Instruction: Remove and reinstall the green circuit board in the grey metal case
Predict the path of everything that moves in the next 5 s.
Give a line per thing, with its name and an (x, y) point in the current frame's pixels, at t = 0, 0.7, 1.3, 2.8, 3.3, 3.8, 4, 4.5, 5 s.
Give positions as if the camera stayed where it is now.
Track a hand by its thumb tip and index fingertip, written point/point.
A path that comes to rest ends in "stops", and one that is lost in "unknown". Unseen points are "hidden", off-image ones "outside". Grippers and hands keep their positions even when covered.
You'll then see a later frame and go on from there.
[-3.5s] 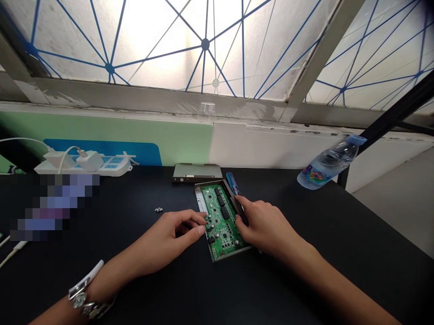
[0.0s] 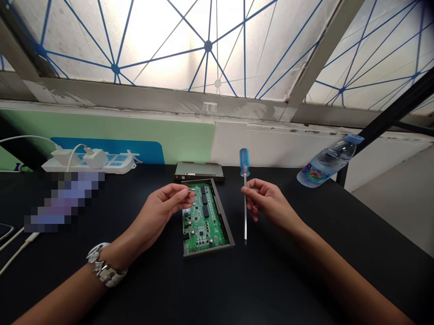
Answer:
blue-handled screwdriver: (245, 183) (260, 188) (259, 193) (215, 142) (211, 142) stops
small screw: (189, 190) (191, 190) (189, 192) (206, 185) (206, 184) (205, 185) (206, 185) hidden hidden
left hand: (190, 188)/(191, 191) (189, 190)/(193, 191) (187, 190)/(191, 192) (204, 232)/(201, 235) (209, 241)/(204, 240) (208, 247)/(205, 241) stops
right hand: (238, 190)/(245, 193) (242, 188)/(240, 189) (240, 194)/(237, 194) (209, 154)/(214, 163) (203, 158)/(213, 166) (205, 162)/(207, 164) (203, 164)/(211, 166) (205, 164)/(204, 161) (203, 164)/(210, 162)

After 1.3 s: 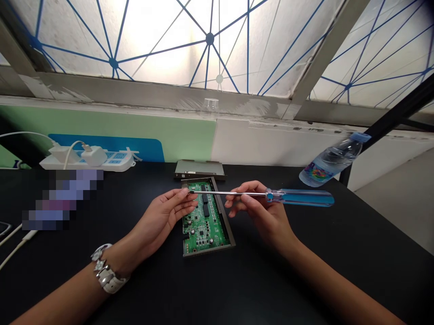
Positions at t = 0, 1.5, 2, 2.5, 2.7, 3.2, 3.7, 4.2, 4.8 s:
blue-handled screwdriver: (264, 194) (217, 140) (213, 140) (211, 140) (212, 141) (210, 140) (213, 141) stops
small screw: (189, 191) (207, 184) (207, 183) (206, 184) (207, 184) hidden hidden hidden hidden
left hand: (187, 189)/(191, 191) (205, 232)/(202, 235) (210, 242)/(205, 240) (208, 247)/(205, 241) stops
right hand: (243, 194)/(239, 194) (210, 152)/(215, 161) (204, 156)/(214, 165) (206, 161)/(208, 162) (204, 162)/(212, 164) (206, 163)/(205, 160) (204, 163)/(211, 161) (204, 161)/(211, 162) (206, 160)/(210, 158)

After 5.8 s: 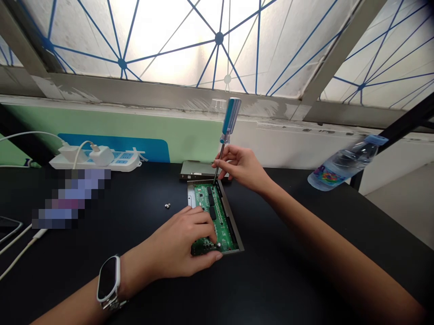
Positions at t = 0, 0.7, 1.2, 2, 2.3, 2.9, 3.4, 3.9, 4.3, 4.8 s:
left hand: (218, 254)/(213, 248) (218, 254)/(214, 249) (218, 254)/(213, 249) (218, 255)/(214, 250) (217, 254)/(213, 249) (218, 254)/(214, 249) (218, 254)/(214, 249) (218, 255)/(214, 250) (220, 258)/(213, 256) (225, 255)/(216, 259)
right hand: (212, 162)/(220, 163) (214, 162)/(217, 161) (214, 160)/(222, 163) (212, 158)/(218, 159) (216, 155)/(214, 158) (221, 145)/(215, 140) (221, 144)/(221, 146) (224, 142)/(217, 144) (221, 146)/(228, 148) (221, 147)/(233, 147)

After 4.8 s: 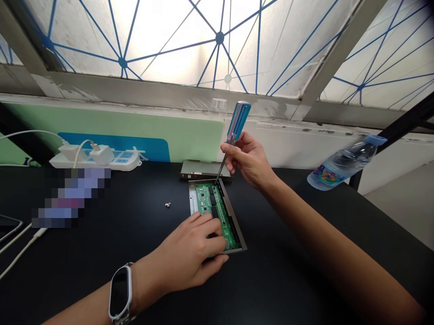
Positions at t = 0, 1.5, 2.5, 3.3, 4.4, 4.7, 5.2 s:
blue-handled screwdriver: (229, 145) (233, 146) (242, 141) (233, 146) (235, 146) (235, 146) (235, 139)
left hand: (225, 253)/(216, 258) (180, 201)/(179, 206) (186, 187)/(182, 196) (187, 193)/(183, 198) (187, 191)/(183, 198) (188, 191)/(185, 198) (191, 187)/(188, 196)
right hand: (221, 147)/(233, 147) (224, 145)/(221, 144) (234, 130)/(238, 140) (224, 138)/(231, 146) (227, 145)/(227, 142) (227, 145)/(228, 142) (217, 154)/(221, 150)

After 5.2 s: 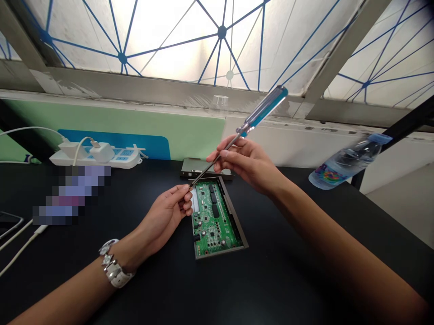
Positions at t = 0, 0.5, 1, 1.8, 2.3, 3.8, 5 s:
grey metal case with green circuit board: (216, 216) (216, 216) (215, 216) (219, 217) hidden (226, 223) (227, 223)
blue-handled screwdriver: (238, 136) (230, 136) (227, 138) (226, 141) (223, 143) (214, 145) (217, 145)
small screw: (191, 188) (202, 190) (207, 187) stops
left hand: (192, 185)/(189, 194) (210, 217)/(201, 179) (196, 267)/(192, 177) (216, 280)/(218, 206) unknown
right hand: (219, 151)/(223, 148) (215, 146)/(217, 152) (213, 149)/(216, 155) (213, 152)/(215, 156) (211, 154)/(213, 158) (203, 160)/(208, 170) (207, 156)/(206, 156)

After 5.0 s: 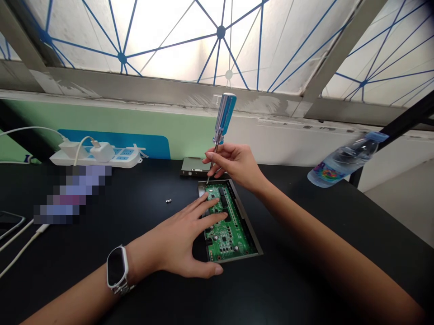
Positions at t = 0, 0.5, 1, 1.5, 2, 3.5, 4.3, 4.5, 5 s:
left hand: (219, 278)/(226, 214) (219, 277)/(226, 214) (218, 276)/(227, 214) (218, 268)/(226, 212) (218, 262)/(225, 210) unknown
right hand: (207, 154)/(206, 155) (206, 154)/(209, 157) (208, 154)/(209, 155) (209, 152)/(207, 153) (210, 152)/(206, 149) (209, 153)/(207, 154) (207, 155)/(215, 160) (207, 155)/(216, 158) (207, 154)/(209, 157)

